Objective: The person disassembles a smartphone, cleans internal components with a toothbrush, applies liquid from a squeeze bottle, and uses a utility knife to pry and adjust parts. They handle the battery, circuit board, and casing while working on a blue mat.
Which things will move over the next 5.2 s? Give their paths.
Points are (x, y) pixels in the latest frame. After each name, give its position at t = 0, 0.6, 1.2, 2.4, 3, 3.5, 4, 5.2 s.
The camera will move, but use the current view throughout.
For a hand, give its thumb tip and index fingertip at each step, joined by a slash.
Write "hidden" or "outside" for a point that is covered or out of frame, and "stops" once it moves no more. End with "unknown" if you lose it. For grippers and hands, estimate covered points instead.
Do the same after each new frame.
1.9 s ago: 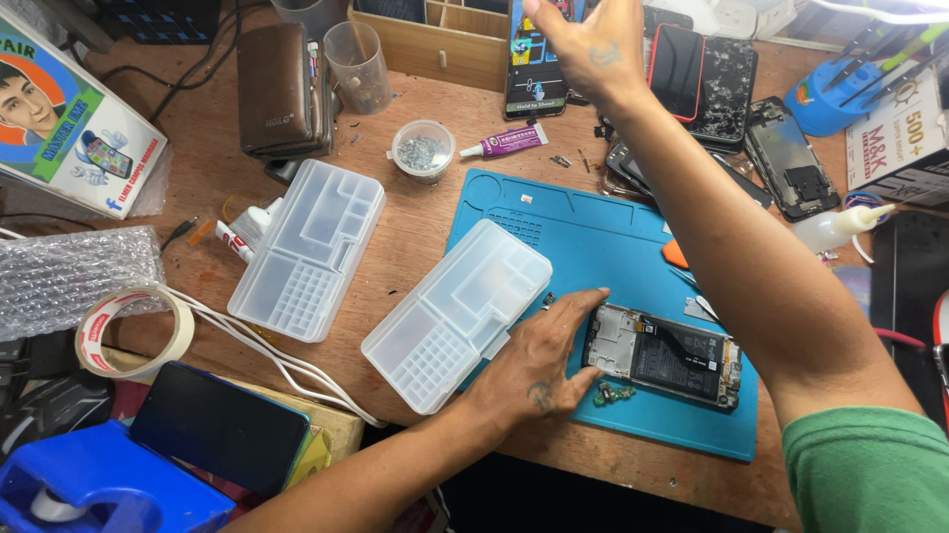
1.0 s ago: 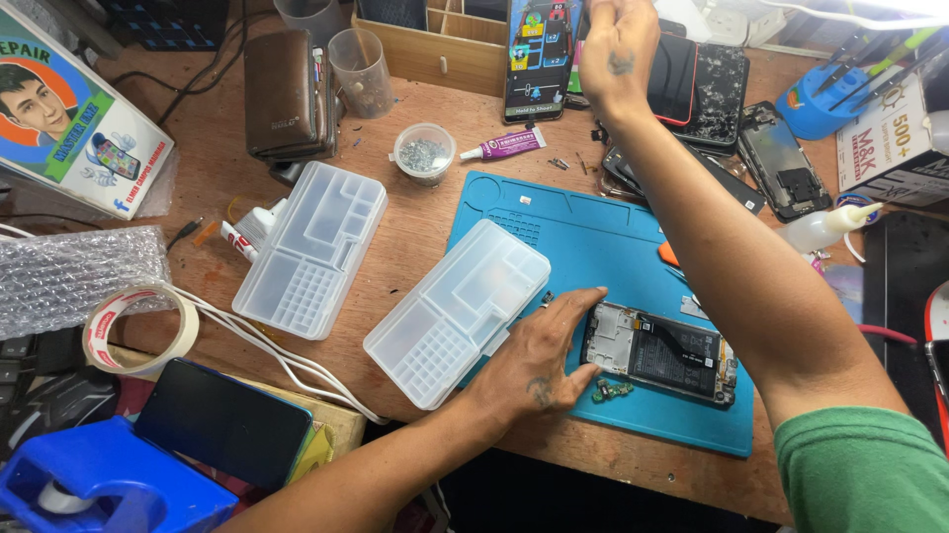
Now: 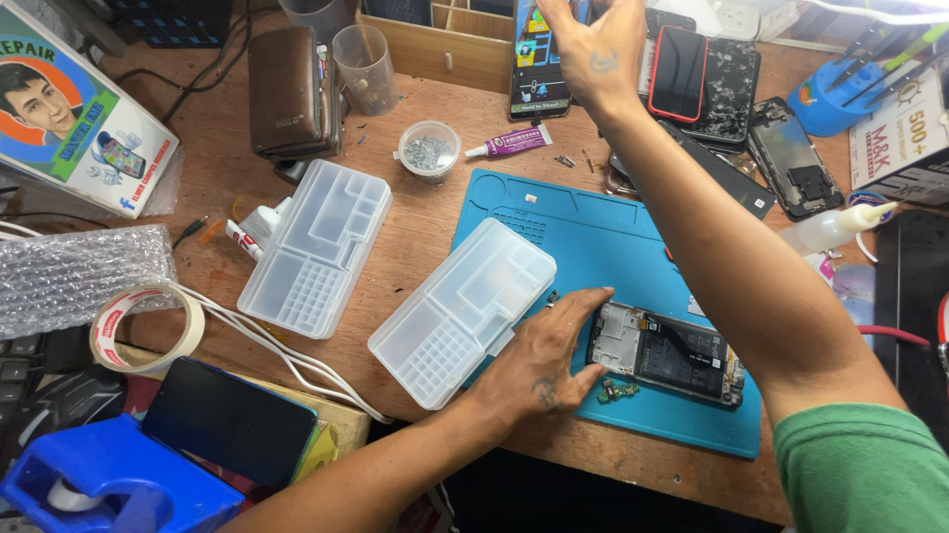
opened smartphone with exposed battery: (666, 355) (664, 352) (675, 360) (676, 355) (702, 338) (700, 345) (707, 353) (713, 366)
green and white toothbrush: hidden (751, 272) (788, 305) (785, 320) stops
left hand: (602, 372)/(607, 289) (595, 371)/(603, 286) (604, 380)/(612, 297) (605, 381)/(617, 307) (621, 359)/(608, 282) (611, 326)/(603, 322) (624, 350)/(619, 341) (617, 361)/(613, 371)
right hand: outside (700, 255)/(709, 219) (765, 324)/(772, 321) (698, 421)/(694, 314) (773, 367)/(688, 339) (763, 334)/(679, 348) (762, 337)/(691, 353) (796, 361)/(712, 394)

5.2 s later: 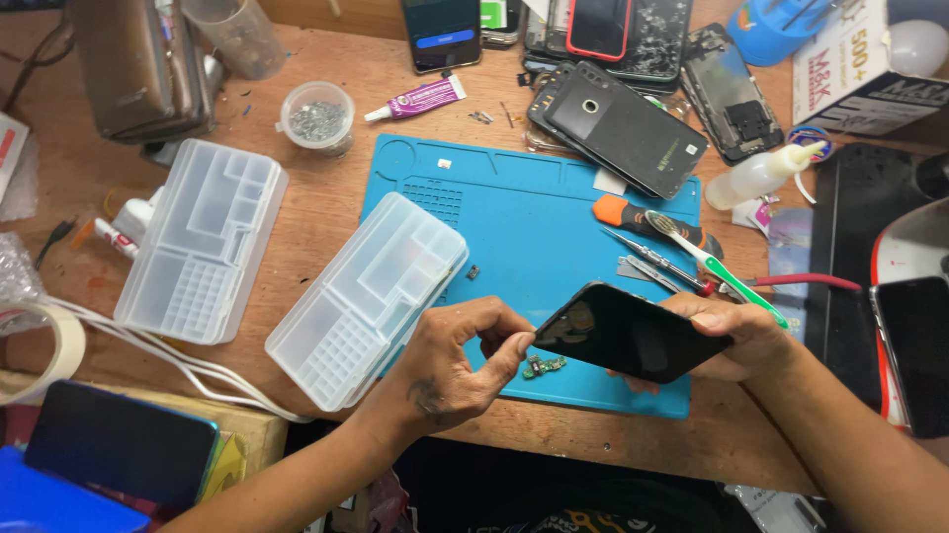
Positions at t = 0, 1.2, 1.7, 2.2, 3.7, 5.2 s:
opened smartphone with exposed battery: (630, 333) (606, 331) (594, 306) (580, 297) (572, 318) (571, 318)
left hand: (528, 340)/(526, 349) (517, 313)/(521, 307) (504, 307)/(504, 298) (535, 338)/(532, 332) (534, 348)/(537, 347) (526, 330)/(533, 345)
right hand: (714, 320)/(636, 356) (690, 367)/(613, 337) (606, 369)/(625, 272) (581, 364)/(624, 276) (584, 394)/(607, 292) (589, 394)/(609, 289)

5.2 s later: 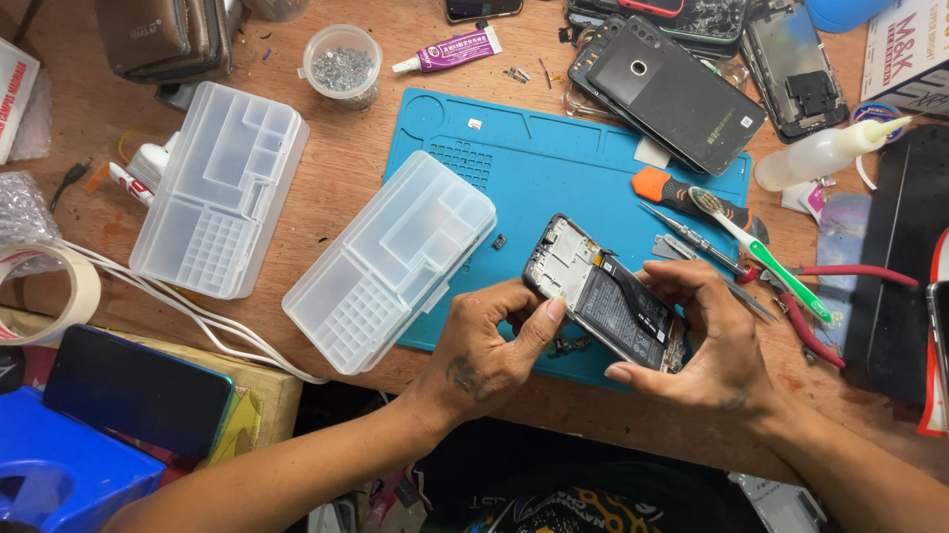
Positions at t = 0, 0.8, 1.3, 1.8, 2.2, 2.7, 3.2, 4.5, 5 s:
left hand: (560, 307)/(564, 322) (564, 334)/(576, 314) (561, 317)/(556, 306) (556, 304)/(547, 299) (557, 327)/(560, 305) (560, 317)/(556, 310) (555, 305)/(550, 298) (558, 302)/(553, 295) (560, 305)/(558, 295)

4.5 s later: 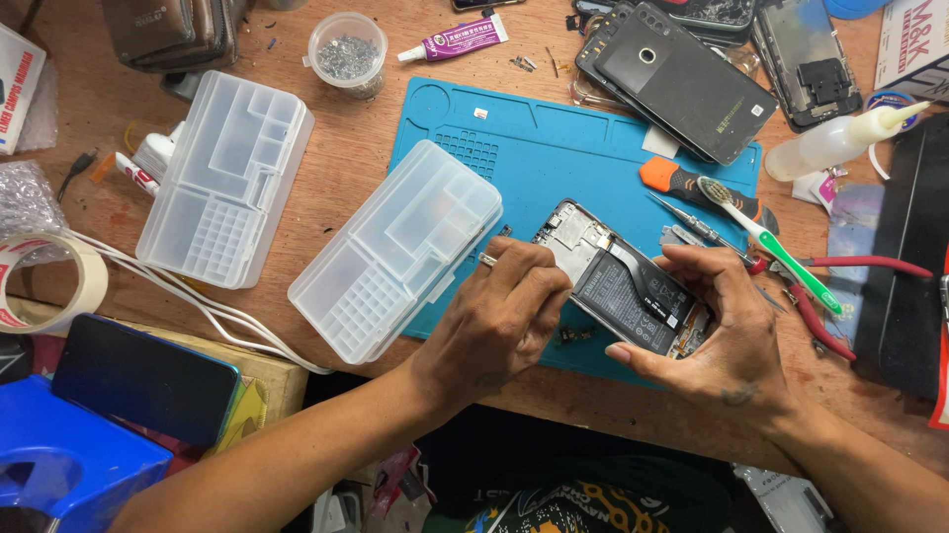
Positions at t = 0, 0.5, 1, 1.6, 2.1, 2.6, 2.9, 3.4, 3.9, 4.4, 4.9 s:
opened smartphone with exposed battery: (621, 283) (624, 281) (630, 280) (633, 276) (633, 273) (610, 269) (609, 267) (612, 262) (610, 263) (613, 263) (605, 267)
left hand: (564, 293)/(560, 285) (567, 295)/(565, 284) (558, 298)/(554, 291) (563, 301)/(555, 286) (571, 305)/(562, 287) (552, 293)/(548, 278) (553, 292)/(548, 281) (551, 290)/(548, 281) (552, 289)/(545, 279) (547, 282)/(542, 275) (548, 295)/(541, 271)
right hand: (617, 355)/(669, 251) (621, 355)/(672, 251) (621, 353)/(685, 253) (621, 350)/(694, 255) (621, 345)/(700, 257) (616, 330)/(658, 240) (613, 329)/(645, 248) (583, 332)/(575, 303) (571, 339)/(558, 295) (575, 342)/(561, 297) (605, 306)/(626, 274)

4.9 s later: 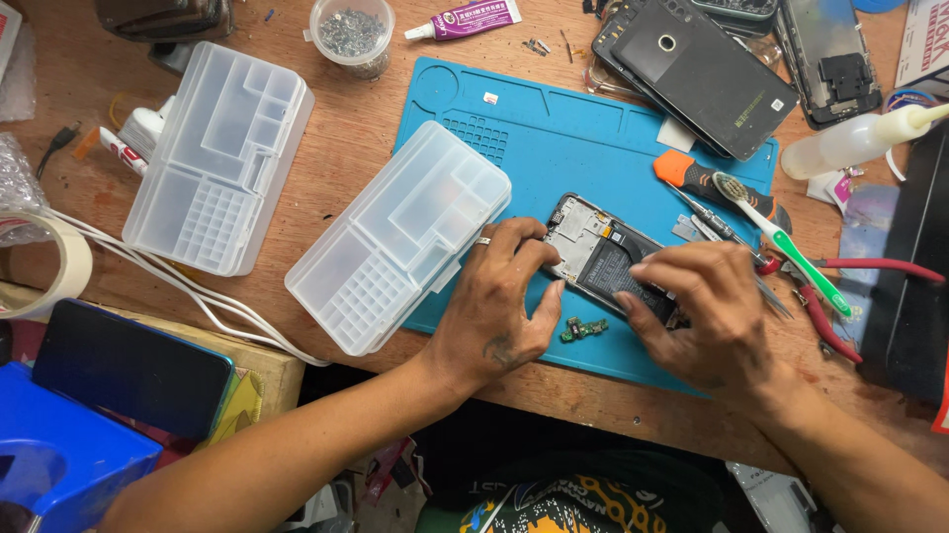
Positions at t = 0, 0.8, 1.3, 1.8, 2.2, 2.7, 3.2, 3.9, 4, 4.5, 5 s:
opened smartphone with exposed battery: (617, 261) (642, 262) (627, 295) (626, 293) (627, 293) (626, 307) (631, 289) (617, 269) (617, 271) (631, 275) (616, 302)
left hand: (557, 288)/(551, 263) (556, 282)/(531, 210) (604, 322)/(596, 327) (601, 323)/(595, 329) (604, 324)/(603, 319) (605, 331)/(596, 335) (602, 327)/(599, 320) (573, 274)/(566, 284) (572, 272)/(565, 282) (618, 342)/(598, 248) (599, 281)/(567, 309)
right hand: (614, 300)/(638, 268) (650, 321)/(687, 223) (652, 349)/(638, 266) (642, 356)/(639, 266) (640, 360)/(642, 267) (650, 365)/(629, 283) (633, 359)/(657, 261) (645, 329)/(677, 247) (648, 332)/(681, 237) (659, 299)/(652, 270) (632, 344)/(611, 296)

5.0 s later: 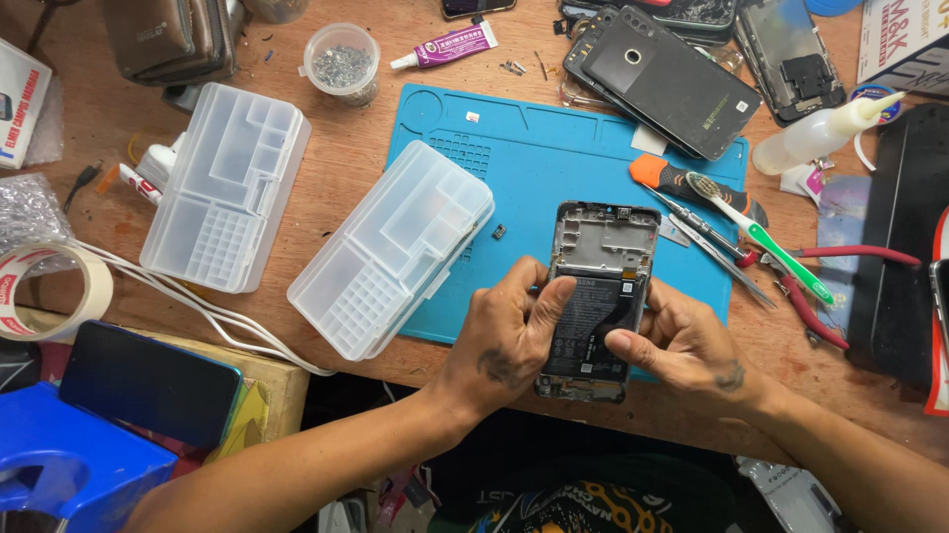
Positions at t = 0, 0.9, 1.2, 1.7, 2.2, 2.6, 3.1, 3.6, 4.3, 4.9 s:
opened smartphone with exposed battery: (596, 302) (617, 281) (608, 280) (599, 281) (599, 283) (604, 283) (591, 219) (582, 250) (596, 249) (592, 250)
green and white toothbrush: (761, 237) (761, 237) (761, 237) (761, 237) (761, 237) (761, 237) (722, 195) (767, 204) (786, 221) hidden
left hand: (575, 282)/(549, 311) (591, 314)/(592, 316) (609, 343)/(583, 320) (578, 290)/(555, 329) (572, 292)/(575, 327) (565, 282)/(556, 322) (539, 242)/(550, 235) (538, 218)/(551, 216) (582, 311)/(565, 206) (574, 298)/(559, 205)
right hand: (616, 342)/(595, 298) (644, 312)/(614, 279) (628, 326)/(614, 277) (619, 354)/(600, 268) (624, 329)/(598, 284) (638, 315)/(604, 288) (679, 259)/(687, 220) (709, 248)/(727, 224) (741, 246)/(758, 218) (719, 209)/(723, 173)

